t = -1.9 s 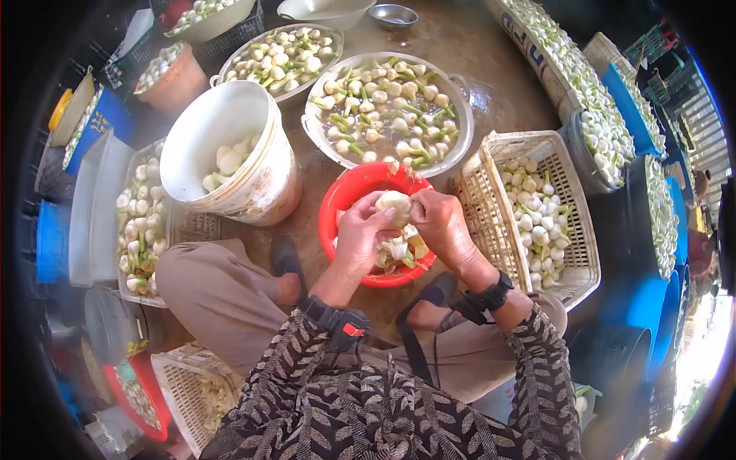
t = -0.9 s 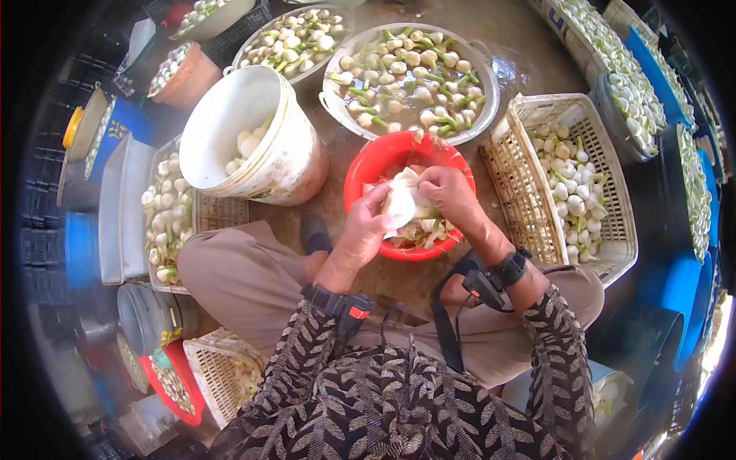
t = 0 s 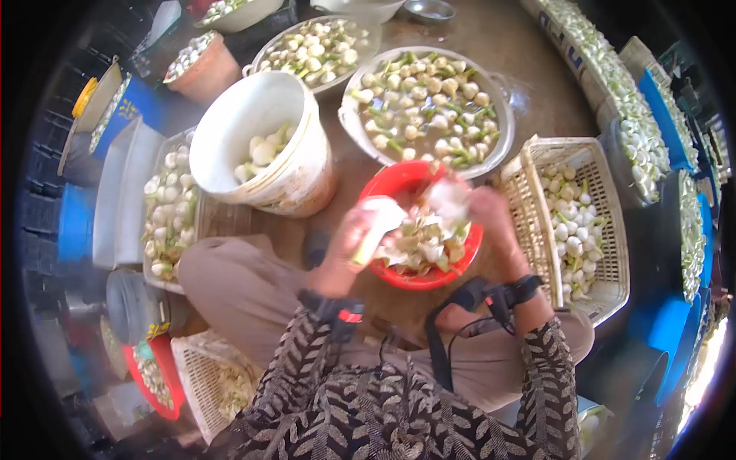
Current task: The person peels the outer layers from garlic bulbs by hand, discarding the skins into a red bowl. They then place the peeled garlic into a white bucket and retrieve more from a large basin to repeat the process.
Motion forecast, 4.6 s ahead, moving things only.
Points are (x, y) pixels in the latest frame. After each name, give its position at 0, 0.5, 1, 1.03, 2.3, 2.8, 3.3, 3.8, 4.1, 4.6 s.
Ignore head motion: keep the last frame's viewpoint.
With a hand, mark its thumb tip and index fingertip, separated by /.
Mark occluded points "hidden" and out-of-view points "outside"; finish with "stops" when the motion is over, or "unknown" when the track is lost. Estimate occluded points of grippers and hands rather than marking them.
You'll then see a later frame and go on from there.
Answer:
garlic bulb with green stem: hidden hidden (446, 129) (444, 137) (452, 239) (425, 227) (457, 234) (471, 213) (449, 205) (448, 200)
left hand: (374, 215)/(393, 203) (336, 134)/(347, 131) (412, 135)/(421, 144) (416, 136)/(426, 146) (460, 242)/(466, 222) (411, 219)/(417, 205) (442, 235)/(439, 222) (447, 217)/(432, 220) (434, 194)/(425, 199) (435, 196)/(432, 193)
right hand: (466, 198)/(465, 203) (467, 151)/(469, 154) (459, 133)/(466, 140) (457, 139)/(463, 145) (466, 224)/(455, 225) (446, 235)/(454, 206) (476, 219)/(473, 209) (493, 203)/(488, 207) (466, 199)/(464, 199) (468, 194)/(465, 195)

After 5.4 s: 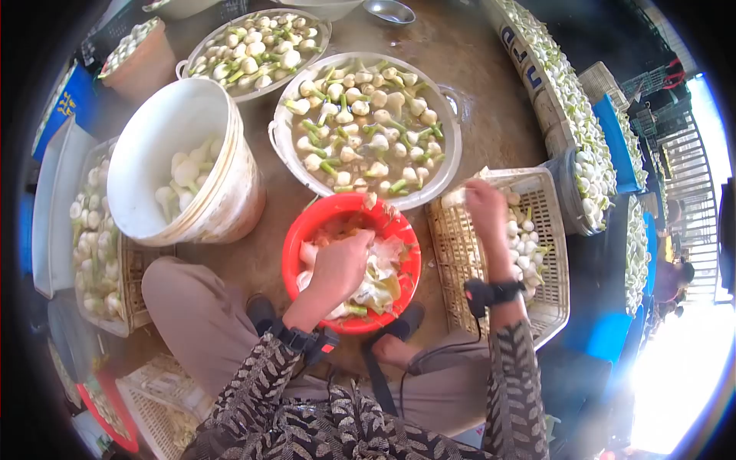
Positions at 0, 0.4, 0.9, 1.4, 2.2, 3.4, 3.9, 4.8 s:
garlic bulb with green stem: hidden hidden (374, 225) (371, 284) (345, 306) (186, 192) hidden hidden
left hand: (362, 253)/(364, 244) (347, 221)/(352, 205) (374, 231)/(373, 203) (377, 294)/(374, 261) (352, 313)/(357, 271) (161, 195)/(186, 169) (303, 188)/(309, 182) (390, 266)/(382, 240)
right hand: (470, 191)/(465, 182) (400, 171)/(398, 169) (402, 211)/(403, 207) (396, 289)/(397, 289) (373, 303)/(370, 299) (387, 261)/(390, 262) (376, 173)/(384, 171) (407, 263)/(406, 258)

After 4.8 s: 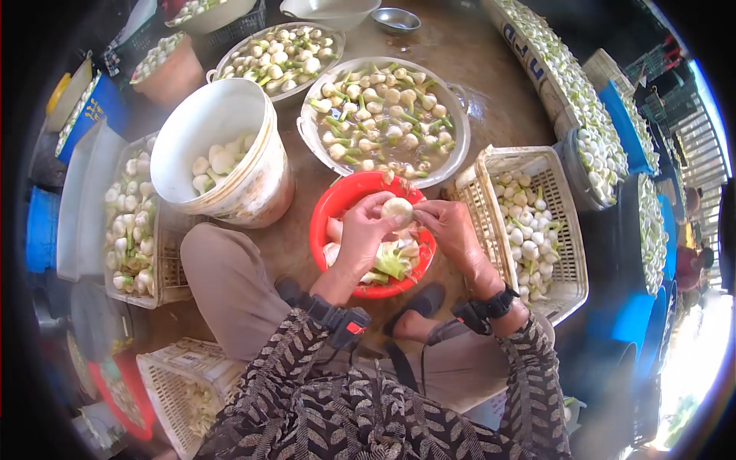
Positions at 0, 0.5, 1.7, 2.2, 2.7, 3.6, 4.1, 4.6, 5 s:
garlic bulb with green stem: (397, 212) (397, 242) (374, 247) (358, 244) (339, 251) (338, 210) (214, 121) hidden hidden
left hand: (403, 212)/(396, 195) (398, 245)/(398, 219) (374, 254)/(390, 224) (343, 251)/(365, 218) (345, 252)/(359, 234) (326, 196)/(344, 194) (214, 144)/(246, 120) (328, 144)/(333, 141) (381, 175)/(381, 165)
right hand: (417, 209)/(416, 207) (424, 225)/(427, 227) (389, 241)/(389, 238) (370, 249)/(372, 254) (366, 242)/(361, 249) (365, 215)/(374, 198) (419, 145)/(418, 146) (399, 143)/(395, 133) (398, 187)/(393, 166)

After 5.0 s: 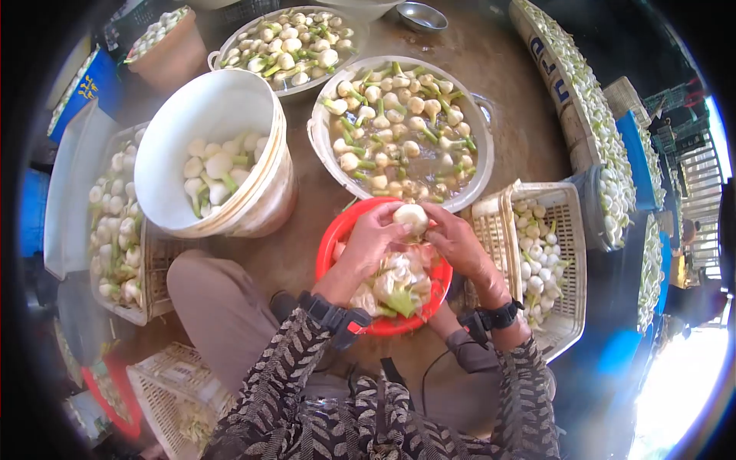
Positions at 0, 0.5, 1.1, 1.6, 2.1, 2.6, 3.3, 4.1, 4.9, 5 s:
garlic bulb with green stem: (409, 220) (409, 282) (373, 294) (376, 300) (384, 306) (393, 307) (387, 292) (393, 202) hidden hidden
left hand: (409, 218)/(408, 201) (416, 291)/(411, 259) (354, 287)/(376, 272) (379, 292)/(393, 281) (387, 287)/(402, 282) (407, 333)/(410, 278) (385, 287)/(400, 272) (381, 259)/(388, 260) (379, 255)/(387, 239) (384, 243)/(392, 228)
right hand: (426, 233)/(422, 205) (428, 287)/(425, 289) (424, 273)/(417, 264) (397, 304)/(403, 304) (407, 311)/(406, 310) (409, 287)/(405, 289) (440, 253)/(440, 257) (402, 195)/(397, 188) (386, 155)/(390, 159) (395, 152)/(398, 161)

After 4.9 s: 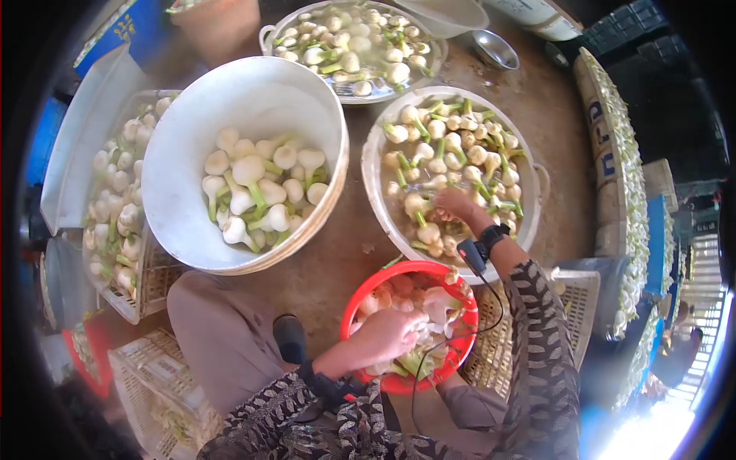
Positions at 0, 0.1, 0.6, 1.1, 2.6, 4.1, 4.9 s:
garlic bulb with green stem: hidden (433, 210) (439, 360) (444, 386) (426, 368) hidden hidden
garlic bulb with green stem: hidden hidden hidden hidden hidden (458, 278) (432, 371)
left hand: (415, 330)/(427, 313) (426, 323)/(436, 307) (439, 363)/(445, 336) (448, 393)/(447, 367) (426, 387)/(434, 355) (455, 263)/(460, 272) (443, 384)/(450, 358)
right hand: (435, 203)/(438, 208) (451, 210)/(451, 220) (468, 363)/(467, 352) (469, 388)/(467, 389) (455, 360)/(450, 364) (472, 290)/(471, 279) (450, 369)/(444, 368)

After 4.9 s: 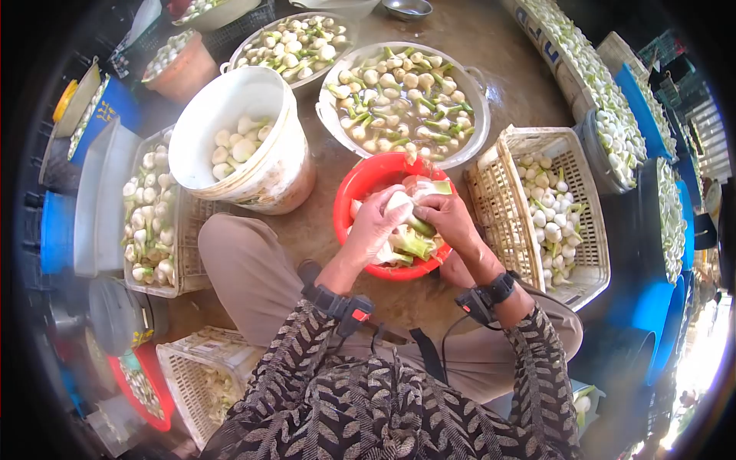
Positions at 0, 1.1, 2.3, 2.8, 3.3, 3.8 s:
garlic bulb with green stem: (398, 206) (389, 204) (381, 189) (297, 145) hidden hidden
left hand: (401, 201)/(406, 188) (397, 215)/(393, 179) (379, 187)/(377, 165) (276, 144)/(299, 132) (337, 138)/(341, 133) (399, 136)/(410, 143)
right hand: (418, 205)/(415, 209) (409, 196)/(410, 197) (415, 204)/(418, 173) (436, 178)/(429, 182) (428, 135)/(428, 136) (421, 151)/(417, 147)

